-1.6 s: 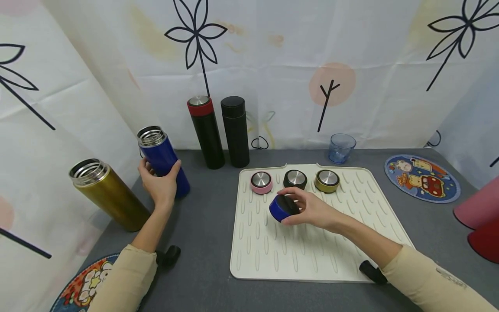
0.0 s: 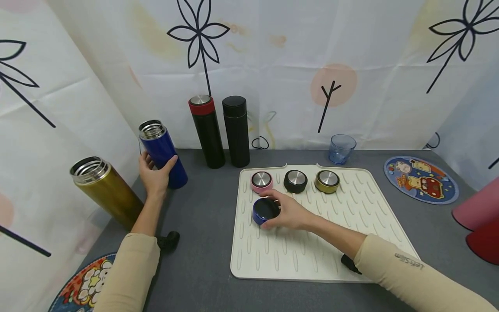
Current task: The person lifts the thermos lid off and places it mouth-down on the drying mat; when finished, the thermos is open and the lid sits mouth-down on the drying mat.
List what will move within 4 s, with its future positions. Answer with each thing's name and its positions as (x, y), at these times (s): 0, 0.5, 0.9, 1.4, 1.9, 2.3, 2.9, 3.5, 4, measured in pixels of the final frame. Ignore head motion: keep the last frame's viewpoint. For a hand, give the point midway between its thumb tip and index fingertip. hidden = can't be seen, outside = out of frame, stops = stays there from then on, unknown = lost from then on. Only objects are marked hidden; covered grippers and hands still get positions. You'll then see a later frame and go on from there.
left hand: (159, 151) (158, 154) (151, 160) (175, 153) (190, 145) (189, 139) (199, 129) (205, 130) (204, 130)
right hand: (260, 212) (257, 216) (258, 216) (258, 215) (265, 203) (282, 192) (301, 191) (307, 192) (308, 194)

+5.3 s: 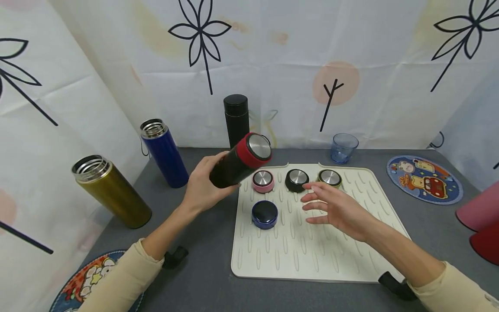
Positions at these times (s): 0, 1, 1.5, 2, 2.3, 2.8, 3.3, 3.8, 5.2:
black thermos body: (226, 171) (240, 196) stops
red lid with steel top: (254, 150) (289, 195) (290, 197) (288, 197) (288, 195) (287, 196) (287, 198) (286, 198) (293, 193)
left hand: (232, 170) (250, 197) (251, 200) (249, 200) (249, 198) (248, 198) stops
right hand: (307, 188) (289, 188) (289, 197) (289, 193) (289, 188) (286, 198) (284, 191) (282, 200) (289, 194)

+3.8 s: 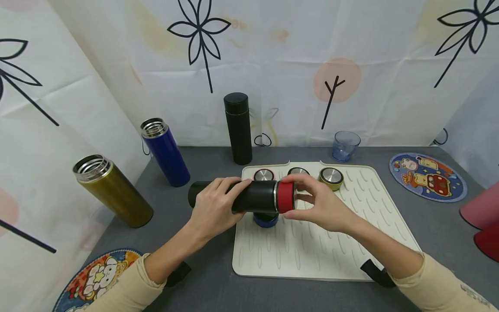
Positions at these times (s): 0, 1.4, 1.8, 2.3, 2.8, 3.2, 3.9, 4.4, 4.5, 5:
black thermos body: (236, 195) (237, 196) (240, 189) (228, 170) (214, 156) (207, 150) (209, 144) stops
red lid with steel top: (286, 197) (293, 192) (301, 192) (304, 198) (302, 205) (301, 207) stops
left hand: (246, 196) (245, 196) (240, 189) (229, 172) (212, 152) (205, 144) (206, 140) stops
right hand: (282, 199) (289, 192) (298, 189) (302, 195) (299, 204) (298, 206) stops

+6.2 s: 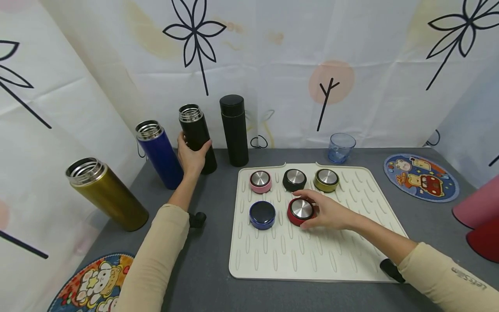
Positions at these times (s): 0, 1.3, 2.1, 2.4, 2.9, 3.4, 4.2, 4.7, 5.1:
matte black thermos body: (235, 139) (235, 139) (236, 138) (236, 138) (233, 139) (235, 138) (250, 162) (253, 176) (250, 183)
matte black lid: (232, 104) (232, 104) (232, 104) (232, 103) (232, 104) (243, 104) (285, 141) (299, 166) (302, 181)
right hand: (296, 211) (296, 211) (300, 203) (304, 200) (311, 195) (316, 190) (322, 172) (319, 166) (310, 172)

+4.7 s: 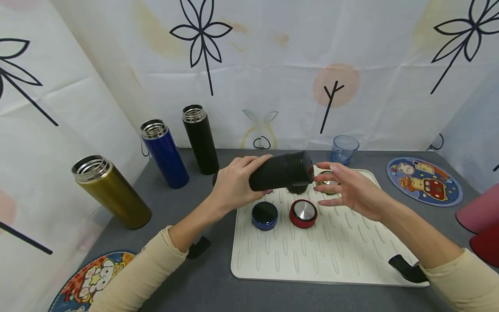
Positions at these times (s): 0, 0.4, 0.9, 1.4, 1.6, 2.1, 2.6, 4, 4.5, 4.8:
matte black thermos body: (257, 176) (254, 182) (255, 185) (252, 186) (252, 185) (251, 184) (251, 184) (239, 173) (213, 174) (201, 176)
matte black lid: (302, 167) (306, 181) (307, 185) (304, 187) (304, 187) (303, 186) (303, 187) (321, 179) (329, 188) (332, 197)
left hand: (268, 175) (270, 181) (271, 184) (268, 185) (267, 185) (265, 185) (265, 184) (239, 174) (212, 169) (198, 173)
right hand: (322, 167) (314, 173) (309, 184) (307, 178) (306, 177) (303, 185) (303, 177) (320, 170) (331, 183) (331, 191)

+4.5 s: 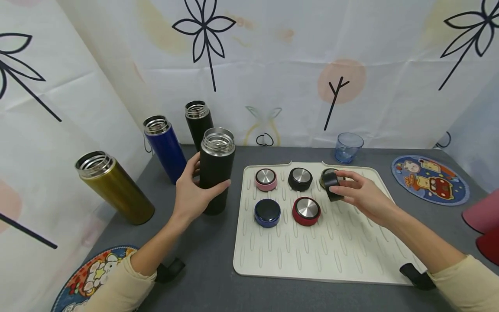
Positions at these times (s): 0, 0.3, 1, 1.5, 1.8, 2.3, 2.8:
matte black thermos body: (216, 171) (203, 173) (183, 179) (175, 183) stops
matte black lid: (333, 186) (335, 195) (337, 204) (337, 205) (337, 206) (341, 209) (342, 210)
left hand: (215, 167) (200, 170) (180, 176) (170, 180) (169, 180) (168, 180) (158, 181)
right hand: (334, 181) (334, 189) (332, 203) (332, 204) (332, 205) (335, 209) (336, 209)

